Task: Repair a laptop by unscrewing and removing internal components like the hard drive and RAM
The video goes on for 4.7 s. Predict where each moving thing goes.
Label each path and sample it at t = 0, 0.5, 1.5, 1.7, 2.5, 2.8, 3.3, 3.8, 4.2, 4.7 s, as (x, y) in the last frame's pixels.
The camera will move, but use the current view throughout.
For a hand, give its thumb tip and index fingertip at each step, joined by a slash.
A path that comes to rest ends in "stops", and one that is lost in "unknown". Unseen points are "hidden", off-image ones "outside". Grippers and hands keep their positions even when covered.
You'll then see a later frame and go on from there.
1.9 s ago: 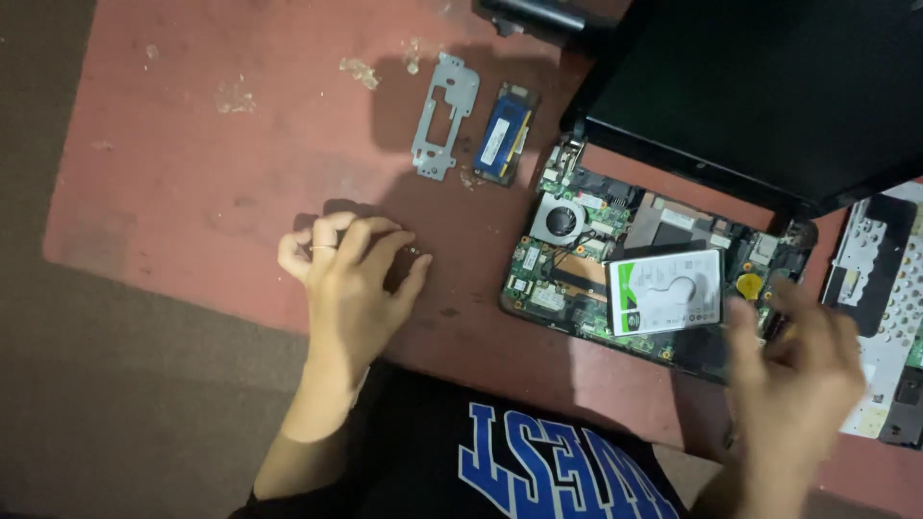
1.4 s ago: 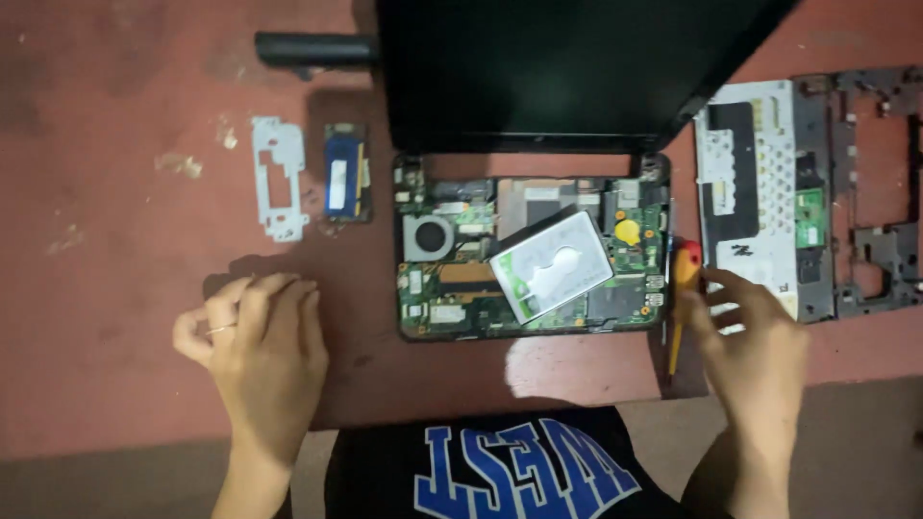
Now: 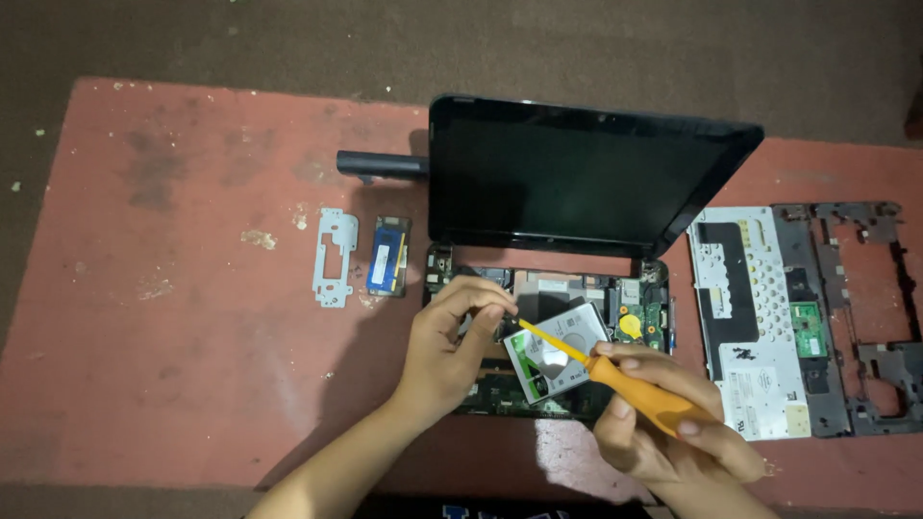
silver hard drive with white and green label: (558, 352) (558, 352) (563, 332) (485, 268) (479, 256) (480, 256) (468, 249) (453, 244) (467, 252) (458, 249)
yellow screwdriver with red cap: (613, 378) (687, 299) (718, 285) (707, 299) (651, 326) (644, 327) (629, 308) (614, 308) (623, 312) (611, 312)
tiny silver screw: (515, 317) (546, 299) (603, 266) (587, 275) (524, 309) (518, 309) (508, 298) hidden hidden hidden
left hand: (496, 306)/(515, 314) (485, 298)/(500, 272) (527, 331)/(525, 319) (463, 286)/(479, 268) (491, 304)/(468, 245) (491, 302)/(464, 247) (483, 292)/(447, 238) (473, 288)/(437, 240) (483, 297)/(447, 240) (476, 293)/(438, 238)
right hand: (621, 395)/(686, 427) (706, 305)/(782, 313) (747, 293)/(811, 281) (736, 304)/(804, 299) (676, 334)/(744, 331) (664, 335)/(734, 330) (727, 325)/(690, 287) (701, 336)/(681, 270) (703, 307)/(666, 297) (703, 307)/(669, 283)

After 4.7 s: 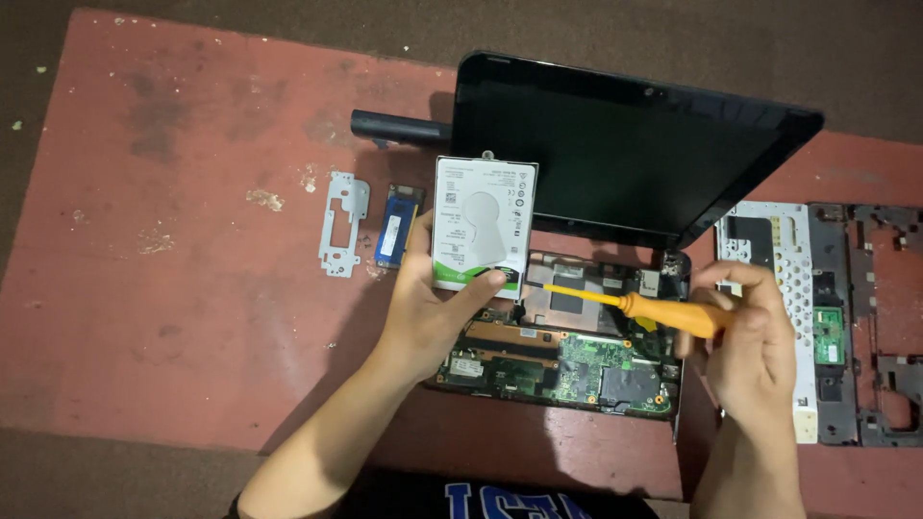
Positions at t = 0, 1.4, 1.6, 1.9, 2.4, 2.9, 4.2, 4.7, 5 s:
silver hard drive with white and green label: (483, 228) (477, 225) (485, 225) (480, 223) (490, 230) (496, 235) (500, 320) stops
yellow screwdriver with red cap: (637, 306) (632, 301) (637, 303) (632, 301) (634, 307) (640, 311) (707, 255) (687, 266) (591, 335)
tiny silver screw: hidden hidden hidden hidden hidden hidden (323, 353) (392, 333) (447, 317)
left hand: (501, 276)/(461, 214) (497, 275)/(455, 211) (502, 276)/(462, 214) (498, 274)/(461, 214) (504, 278)/(471, 219) (513, 280)/(479, 220) (319, 358)/(320, 344) (329, 340)/(333, 344) (423, 312)/(431, 306)
right hand: (744, 310)/(706, 280) (711, 327)/(708, 281) (697, 321)/(727, 301) (693, 329)/(710, 293) (691, 321)/(701, 293) (669, 335)/(691, 313) (750, 265)/(736, 258) (722, 277)/(725, 278) (619, 359)/(632, 335)

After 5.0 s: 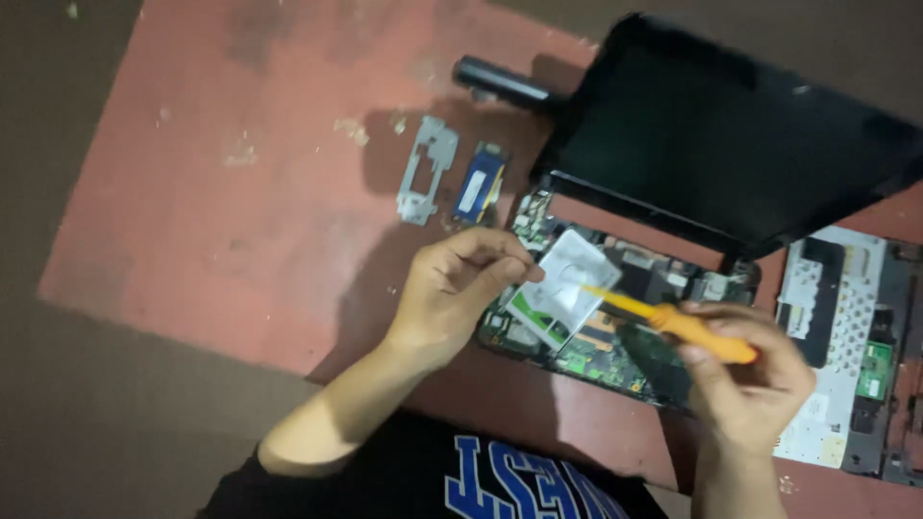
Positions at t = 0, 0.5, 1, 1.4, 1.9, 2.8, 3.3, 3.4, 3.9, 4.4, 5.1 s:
silver hard drive with white and green label: (565, 288) (565, 288) (565, 288) (569, 288) (561, 297) (545, 305) (539, 296) (534, 297) stops
yellow screwdriver with red cap: (665, 319) (692, 326) (682, 329) (727, 313) (767, 315) (736, 337) (727, 328) (710, 334) (709, 338) (707, 325) (708, 314)
tiny silver screw: (542, 274) (587, 267) (594, 262) (619, 262) (647, 261) (617, 290) (601, 279) hidden hidden hidden hidden
left hand: (519, 265)/(527, 261) (579, 263)/(582, 259) (587, 259)/(594, 255) (610, 278)/(583, 181) (603, 293)/(592, 244) (594, 284)/(574, 247) (591, 273)/(566, 244) (585, 274)/(563, 242) (580, 279)/(559, 243) (578, 275)/(555, 238) (578, 272)/(548, 240)
right hand: (690, 346)/(709, 325) (706, 355)/(728, 346) (691, 361)/(718, 350) (759, 347)/(811, 327) (843, 333)/(857, 324) (808, 351)/(852, 358) (780, 361)/(839, 363) (761, 373)/(795, 390) (779, 364)/(765, 343) (807, 354)/(785, 330) (760, 351)/(817, 310)

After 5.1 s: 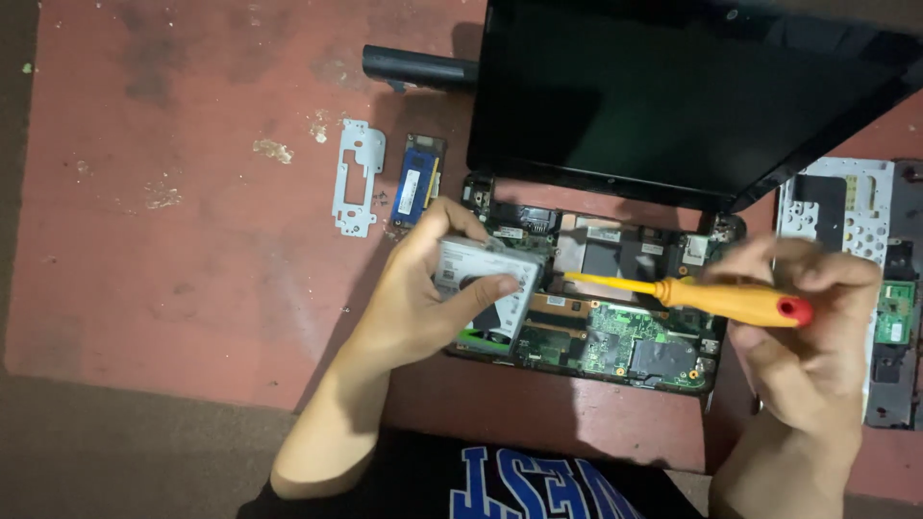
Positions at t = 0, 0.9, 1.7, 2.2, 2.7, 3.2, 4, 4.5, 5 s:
yellow screwdriver with red cap: (676, 294) (672, 294) (672, 292) (675, 298) (672, 294) (683, 298) (757, 254) (726, 251) (712, 254)
left hand: (512, 276)/(477, 244) (515, 277)/(483, 244) (510, 274)/(475, 242) (515, 278)/(482, 246) (521, 275)/(486, 247) (528, 280)/(494, 247) (395, 294)/(375, 249) (329, 317)/(334, 310) (328, 321)/(331, 319)
right hand: (739, 329)/(797, 278) (767, 329)/(753, 286) (725, 318)/(754, 298) (721, 331)/(781, 307) (740, 309)/(742, 291) (723, 323)/(757, 300) (851, 238)/(839, 253) (811, 237)/(807, 247) (790, 239)/(787, 249)

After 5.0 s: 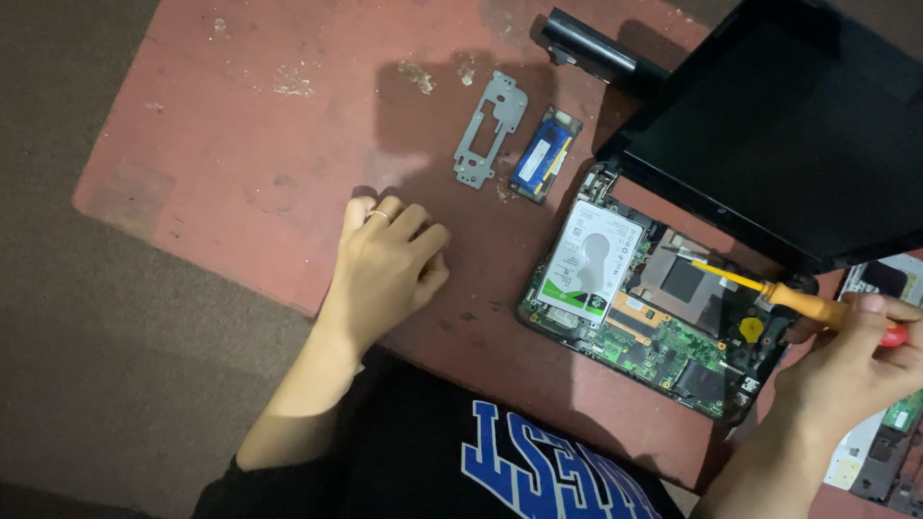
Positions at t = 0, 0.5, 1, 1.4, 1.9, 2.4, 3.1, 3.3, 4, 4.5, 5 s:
yellow screwdriver with red cap: (787, 297) (788, 301) (790, 303) (805, 288) (756, 303) (740, 306) (741, 311) (749, 309) (795, 304) (791, 297) (793, 294)
tiny silver screw: hidden hidden (427, 229) (541, 231) (690, 234) (668, 235) (666, 231) (658, 225) (704, 214) stops
left hand: (429, 249)/(437, 248) (431, 230)/(436, 231) (426, 239)/(431, 222) (474, 245)/(477, 250) (671, 220)/(675, 229) (656, 225)/(661, 230) (655, 235)/(663, 223) (674, 250)/(684, 201) (601, 264)/(537, 229) (583, 231)/(562, 217) (575, 298)/(591, 199)
right hand: (872, 302)/(863, 311) (871, 304)/(864, 311) (874, 307)/(870, 312) (878, 319)/(875, 312) (778, 335)/(797, 319) (769, 337)/(783, 327) (768, 348)/(796, 352) (775, 346)/(804, 348) (824, 343)/(853, 349) (825, 336)/(851, 340) (824, 329)/(851, 335)

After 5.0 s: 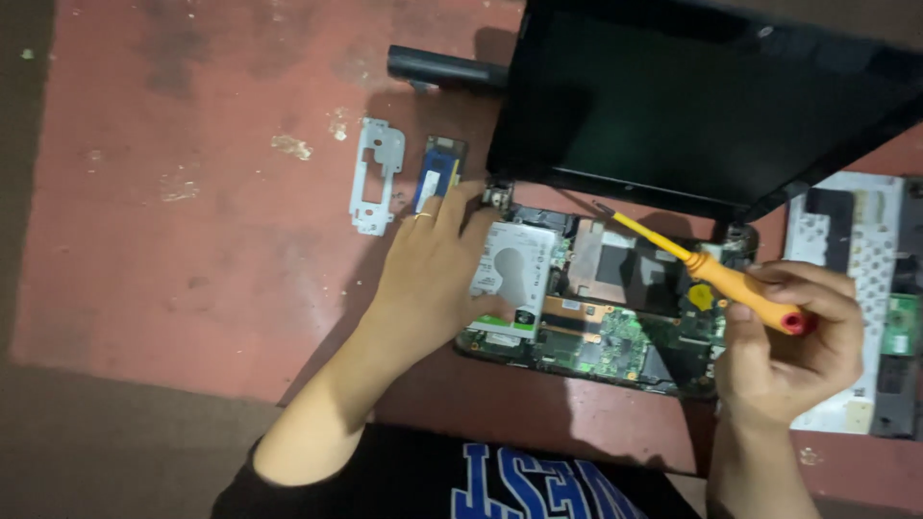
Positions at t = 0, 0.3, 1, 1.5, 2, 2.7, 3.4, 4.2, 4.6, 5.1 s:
silver hard drive with white and green label: (509, 280) (518, 290) (479, 263) (471, 251) (468, 257) (472, 255) (478, 257) (501, 243) (498, 248) hidden
yellow screwdriver with red cap: (704, 267) (710, 267) (751, 283) (727, 303) (648, 367) (637, 381) (611, 388) (640, 287) (654, 241) (617, 259)
tiny silver screw: (596, 203) (603, 199) (610, 280) (583, 271) hidden hidden hidden hidden hidden hidden
left hand: (507, 319)/(488, 221) (523, 306)/(509, 246) (533, 240)/(549, 233) (536, 243)/(532, 256) (525, 262)/(520, 283) (530, 253)/(522, 285) (542, 259)/(532, 281) (558, 248)/(535, 237) (528, 235)/(528, 247) (562, 253)/(538, 230)
right hand: (740, 298)/(771, 297) (747, 304)/(836, 292) (821, 294)/(885, 256) (791, 336)/(887, 312) (685, 416)/(760, 457) (691, 473)/(695, 398) (621, 457)/(649, 417) (629, 247)/(682, 275) (612, 284)/(583, 254) (610, 292)/(609, 235)

